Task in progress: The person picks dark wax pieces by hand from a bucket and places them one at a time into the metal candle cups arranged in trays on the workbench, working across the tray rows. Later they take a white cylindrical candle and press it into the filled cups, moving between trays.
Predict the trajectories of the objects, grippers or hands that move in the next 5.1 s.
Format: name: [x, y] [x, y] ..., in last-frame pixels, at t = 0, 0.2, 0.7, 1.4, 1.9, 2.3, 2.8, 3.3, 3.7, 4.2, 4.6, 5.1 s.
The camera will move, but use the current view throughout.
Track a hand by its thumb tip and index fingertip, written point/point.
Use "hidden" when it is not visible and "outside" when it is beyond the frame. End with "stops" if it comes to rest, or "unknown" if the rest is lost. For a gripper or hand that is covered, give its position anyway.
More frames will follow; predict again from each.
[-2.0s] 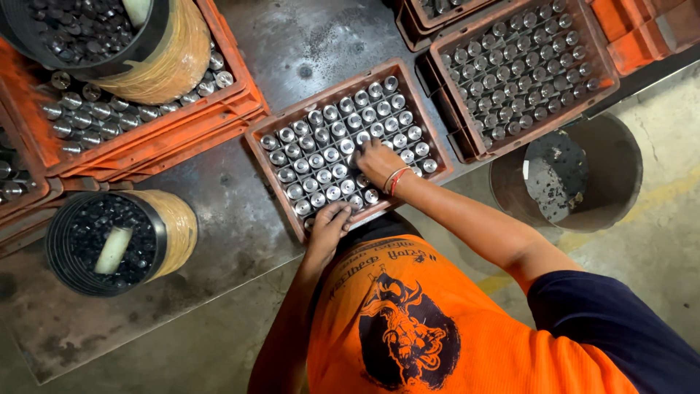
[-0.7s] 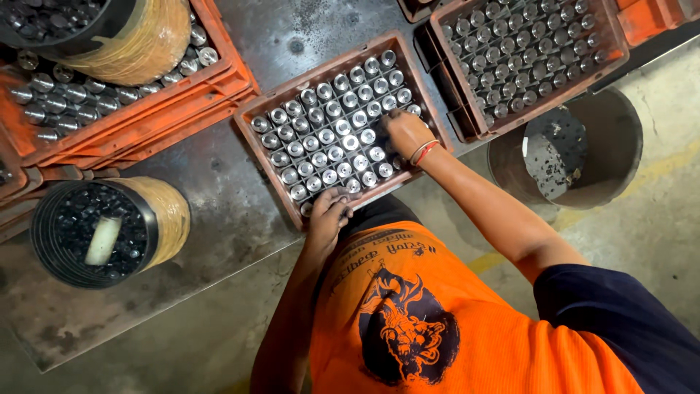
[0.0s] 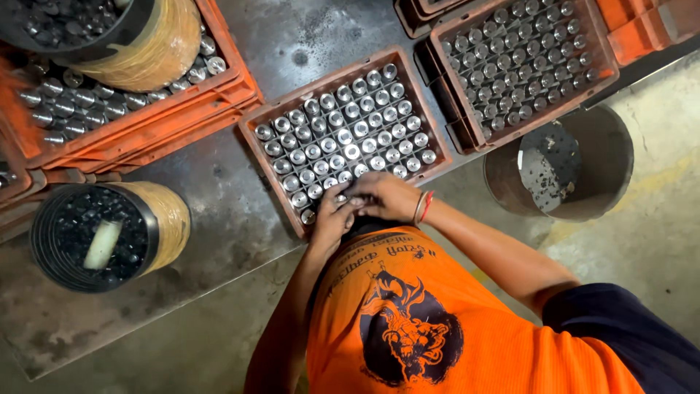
handful of dark wax pieces: [346, 204] [352, 207] [366, 209] [398, 215] [373, 216] [376, 207] [345, 223] [343, 231] [353, 221] [358, 218] [349, 231] [348, 226]
left hand: [355, 202]/[350, 185] [361, 206]/[359, 189] [405, 350]/[409, 364] [401, 207]/[400, 197] [381, 210]/[363, 191] [381, 201]/[371, 181] [347, 209]/[354, 208] [341, 219]/[350, 218] [357, 212]/[357, 191] [353, 212]/[355, 195] [352, 223]/[355, 221] [342, 211]/[356, 216]
right hand: [365, 207]/[354, 191] [364, 211]/[356, 200] [399, 135]/[396, 127] [394, 123]/[392, 119] [392, 222]/[376, 208] [395, 209]/[382, 196] [407, 124]/[407, 122] [415, 133]/[411, 123] [377, 180]/[373, 171] [366, 206]/[360, 200] [366, 179]/[360, 168] [355, 229]/[350, 213]

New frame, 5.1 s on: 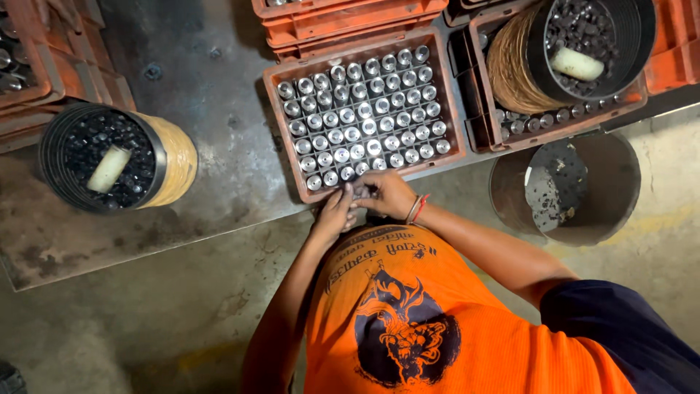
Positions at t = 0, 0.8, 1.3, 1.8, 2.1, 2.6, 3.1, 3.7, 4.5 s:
handful of dark wax pieces: [350, 201] [335, 198] [341, 182] [347, 179] [345, 183] [324, 201] [314, 203] [318, 192] [300, 199]
left hand: [347, 186]/[359, 194] [346, 192]/[347, 180] [357, 176]/[352, 175] [364, 182]/[347, 176] [361, 182]/[350, 177] [331, 196]/[326, 191] [323, 198]/[314, 181] [326, 191]/[323, 177] [309, 188]/[313, 190]
right hand: [357, 205]/[355, 188] [358, 156]/[354, 147] [384, 168]/[387, 160] [373, 173]/[373, 164] [359, 182]/[367, 180] [346, 158]/[343, 154] [341, 150]/[340, 144] [332, 191]/[324, 176] [330, 174]/[327, 157]

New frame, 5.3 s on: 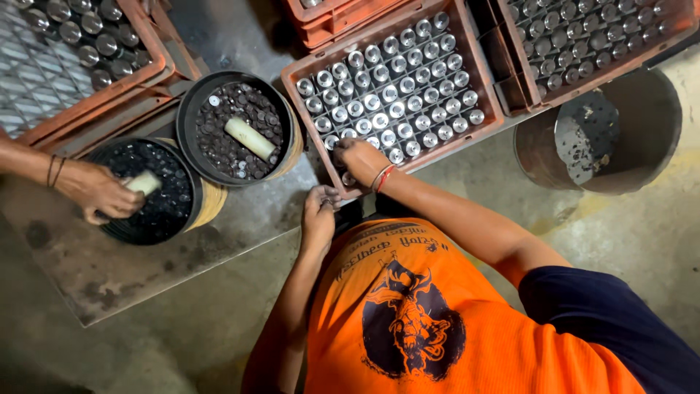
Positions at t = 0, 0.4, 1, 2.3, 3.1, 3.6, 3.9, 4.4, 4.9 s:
handful of dark wax pieces: [326, 204] [323, 199] [329, 190] hidden hidden hidden hidden hidden hidden
handful of dark wax pieces: hidden hidden hidden hidden [121, 200] [86, 204] [141, 221] [396, 188] [420, 211]
left hand: [331, 201]/[334, 193] [328, 195]/[323, 181] [339, 189]/[327, 164] [169, 178]/[138, 184] [102, 176]/[112, 181] [47, 196]/[49, 195] [125, 205]/[132, 202] [393, 168]/[404, 178] [423, 199]/[432, 207]
right hand: [346, 171]/[340, 161] [341, 173]/[339, 160] [351, 197]/[338, 181] [427, 124]/[427, 116] [421, 127]/[420, 121] [421, 126]/[419, 118] [409, 148]/[414, 133] [410, 179]/[400, 166] [428, 118]/[430, 111]

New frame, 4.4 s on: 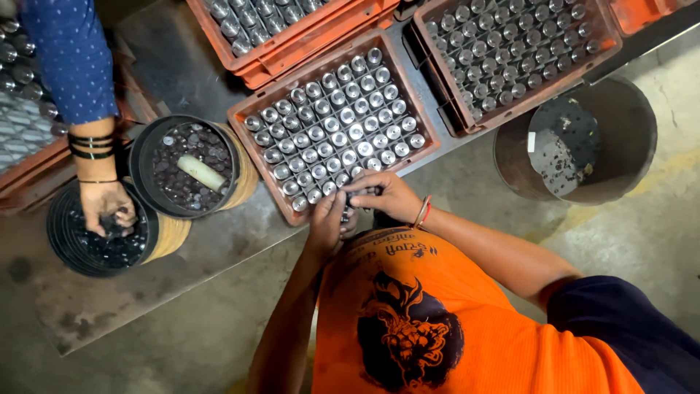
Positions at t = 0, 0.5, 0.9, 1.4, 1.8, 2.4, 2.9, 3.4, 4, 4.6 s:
handful of dark wax pieces: [345, 211] [375, 232] [365, 220] [349, 204] [345, 204] [344, 214] [341, 209] [345, 209] [339, 223] [340, 212]
left hand: [341, 192]/[352, 202] [377, 220]/[386, 227] [379, 212]/[385, 216] [361, 202]/[364, 210] [354, 199]/[356, 214] [350, 212]/[357, 214] [349, 199]/[353, 216] [354, 208]/[353, 217] [357, 225]/[357, 225] [349, 210]/[342, 212]
right hand: [353, 203]/[343, 191] [381, 142]/[382, 136] [380, 139]/[378, 137] [366, 203]/[354, 194] [361, 196]/[358, 191] [399, 145]/[394, 135] [362, 189]/[356, 174] [368, 191]/[368, 183] [415, 124]/[415, 123] [356, 215]/[349, 202]

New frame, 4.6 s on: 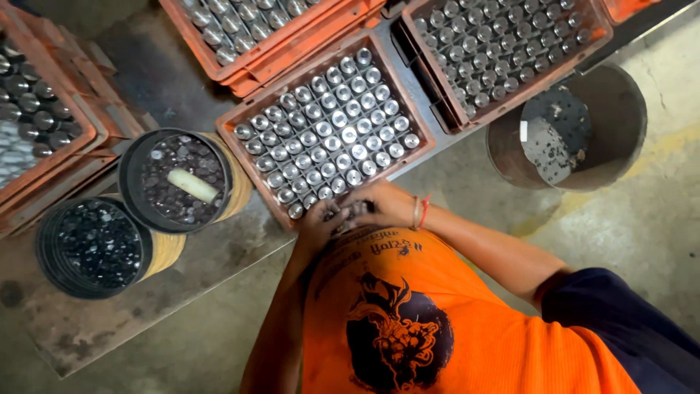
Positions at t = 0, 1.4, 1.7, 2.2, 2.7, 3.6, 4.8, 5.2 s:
handful of dark wax pieces: [337, 216] [355, 218] [358, 211] [380, 211] [367, 227] [358, 224] [337, 232] [348, 242]
left hand: [346, 213]/[339, 215] [360, 211]/[368, 204] [363, 209]/[353, 179] [386, 208]/[392, 201] [381, 220]/[391, 222] [363, 218]/[364, 222] [341, 223]/[341, 222] [350, 228]/[357, 236]
right hand: [354, 220]/[346, 207] [380, 172]/[380, 165] [370, 219]/[361, 211] [393, 185]/[393, 176] [394, 143]/[398, 139] [370, 213]/[367, 203] [343, 235]/[345, 228] [378, 163]/[378, 157]

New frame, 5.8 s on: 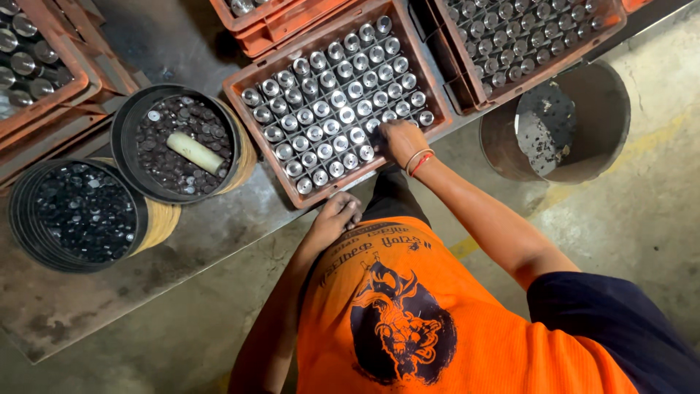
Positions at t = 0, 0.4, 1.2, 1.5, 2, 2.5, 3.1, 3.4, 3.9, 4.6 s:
handful of dark wax pieces: [348, 214] [343, 208] [347, 213] [342, 207] [339, 211] [335, 215] [336, 205] [336, 207] [341, 221] [328, 215]
left hand: [354, 203]/[357, 205] [351, 203]/[345, 194] [357, 213]/[355, 210] [351, 206]/[344, 205] [345, 200]/[345, 196] [343, 205]/[351, 206] [339, 194]/[342, 187] [335, 199]/[337, 186] [345, 209]/[347, 210] [334, 205]/[328, 205]
right hand: [377, 143]/[383, 135] [354, 200]/[354, 196] [366, 151]/[368, 151] [354, 196]/[355, 185] [355, 177]/[350, 172] [358, 159]/[361, 159] [353, 165]/[349, 157] [345, 211]/[343, 203] [341, 168]/[339, 163] [335, 184]/[328, 171]

